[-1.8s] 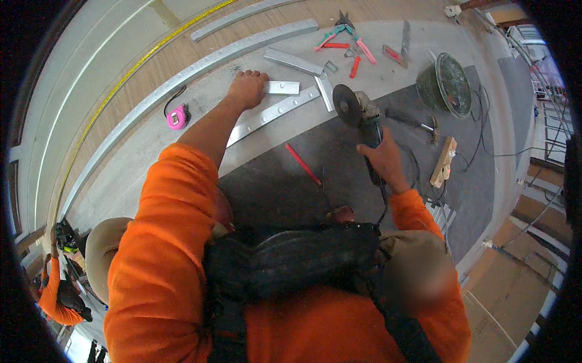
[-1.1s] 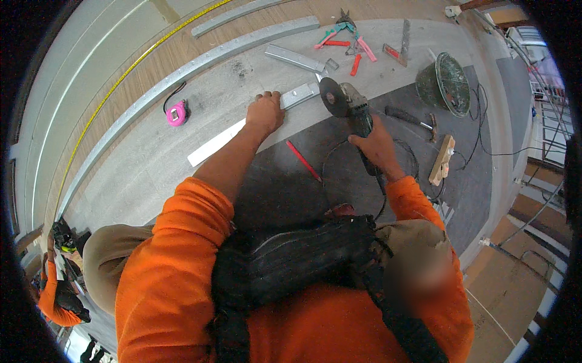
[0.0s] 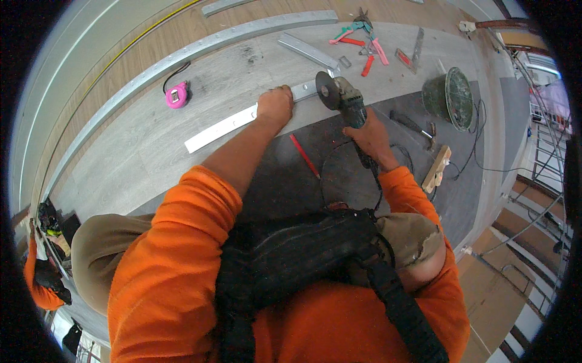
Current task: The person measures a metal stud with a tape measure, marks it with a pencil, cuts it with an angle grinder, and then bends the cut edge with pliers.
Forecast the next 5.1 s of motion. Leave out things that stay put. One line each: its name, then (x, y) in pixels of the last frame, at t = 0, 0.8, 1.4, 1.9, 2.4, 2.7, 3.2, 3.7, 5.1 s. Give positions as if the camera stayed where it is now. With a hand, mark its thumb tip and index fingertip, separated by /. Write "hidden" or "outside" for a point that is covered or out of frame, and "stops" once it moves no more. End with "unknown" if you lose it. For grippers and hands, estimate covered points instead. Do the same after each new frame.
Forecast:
angle grinder: (351, 107) (347, 101) (348, 98) (347, 97) (383, 105) (388, 126) (381, 120) (357, 114) (351, 108)
short metal stud piece: (295, 92) (290, 91) (293, 90) (292, 90) (263, 72) (251, 70) stops
short metal stud piece: (307, 51) (307, 51) (307, 51) (307, 51) (307, 51) (312, 55) (289, 88) (296, 91) (297, 92)
left hand: (287, 103)/(283, 94) (286, 99)/(282, 94) (288, 99)/(284, 95) (289, 103)/(284, 96) (250, 78)/(260, 61) (295, 53)/(310, 43) (285, 87)/(282, 85) (286, 104)/(283, 89) (286, 97)/(283, 93)
right hand: (347, 130)/(361, 114) (346, 123)/(357, 107) (344, 120)/(360, 106) (342, 121)/(355, 104) (370, 124)/(384, 116) (376, 141)/(388, 132) (371, 134)/(383, 123) (350, 134)/(365, 119) (344, 129)/(355, 113)

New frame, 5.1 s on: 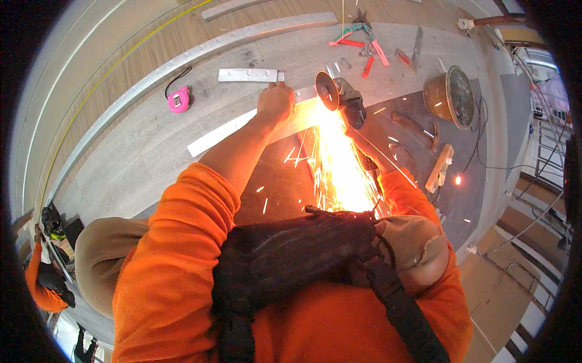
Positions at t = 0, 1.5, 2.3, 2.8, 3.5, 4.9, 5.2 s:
angle grinder: (352, 109) (377, 100) (382, 109) (377, 95) (379, 83) (376, 103) (375, 109)
short metal stud piece: (250, 75) (250, 75) (250, 75) (250, 75) (250, 75) (250, 75) (271, 72)
short metal stud piece: (298, 94) (285, 66) (283, 49) (277, 44) stops
left hand: (287, 100)/(284, 96) (272, 72)/(280, 59) (277, 60)/(279, 41) (367, 111)/(347, 118) (385, 114)/(373, 116) (269, 78)/(258, 93) (231, 69)/(233, 95)
right hand: (346, 131)/(357, 114) (367, 113)/(379, 106) (374, 120)/(379, 115) (380, 103)/(373, 100) (438, 184)/(442, 183) (380, 110)/(372, 113) (379, 115)/(372, 119)

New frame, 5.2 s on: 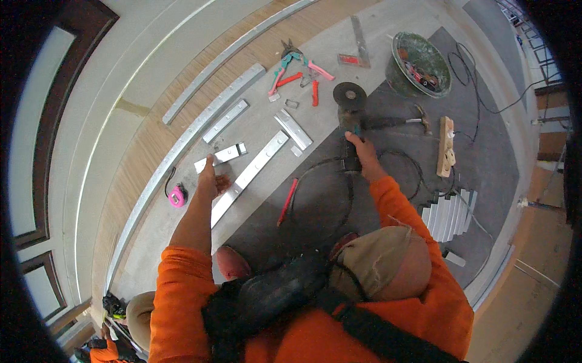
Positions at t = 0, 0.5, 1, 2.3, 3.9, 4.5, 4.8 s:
angle grinder: (351, 125) (355, 128) hidden (318, 167) stops
short metal stud piece: (220, 157) (222, 157) (190, 139) (60, 65) (69, 48) (101, 89) (90, 48)
red-handled tin snips: (306, 79) (306, 79) (277, 86) (141, 30) (167, 41) (162, 105) (192, 80)
left hand: (209, 154)/(223, 172) (213, 152)/(223, 160) (193, 132)/(207, 127) unknown
right hand: (350, 133)/(349, 138) (356, 144)/(369, 137) (296, 89)/(297, 82) (196, 62)/(170, 26) (209, 52)/(212, 25) (211, 111)/(219, 100) (224, 85)/(216, 59)

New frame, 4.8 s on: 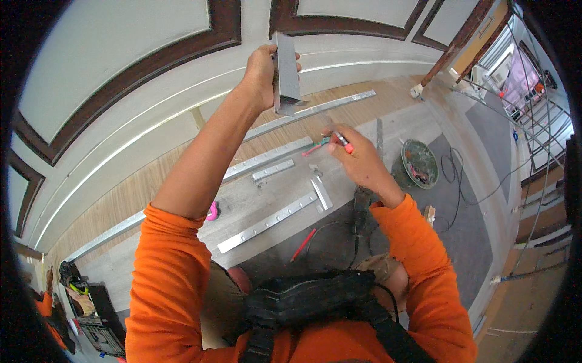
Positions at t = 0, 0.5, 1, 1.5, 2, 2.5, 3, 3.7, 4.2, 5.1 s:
short metal stud piece: (286, 73) (303, 79) (306, 72) (290, 79) (294, 110) (292, 109) (293, 109) (292, 111) (291, 107) (288, 78)
red-handled tin snips: (339, 136) (344, 111) (334, 127) (341, 127) (337, 128) (327, 134) (328, 138) (327, 139) (330, 138) (362, 124)
left hand: (283, 45)/(298, 58) (305, 50)/(310, 68) (324, 53)/(307, 58) (306, 53)/(298, 67) (308, 85)/(309, 102) (307, 86)/(307, 103) (308, 88)/(309, 104) (306, 90)/(306, 103) (303, 81)/(304, 97) (311, 62)/(286, 64)
right hand: (334, 144)/(333, 129) (353, 126)/(346, 100) (342, 135)/(341, 122) (334, 135)/(335, 121) (336, 137)/(336, 122) (324, 148)/(331, 129) (325, 150)/(331, 133) (326, 147)/(329, 134) (325, 146)/(335, 138) (348, 126)/(355, 121)

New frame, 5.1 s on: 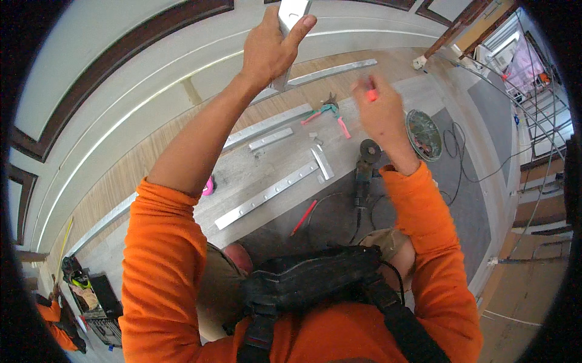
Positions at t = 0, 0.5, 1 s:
short metal stud piece: (287, 38) (289, 41) (303, 75)
red-handled tin snips: (369, 89) (336, 99) (330, 96)
left hand: (313, 21)/(284, 25) (303, 0)/outside (304, 35)/(312, 60)
right hand: (354, 90)/(361, 85) (338, 99)/(345, 88) (325, 105)/(327, 89)

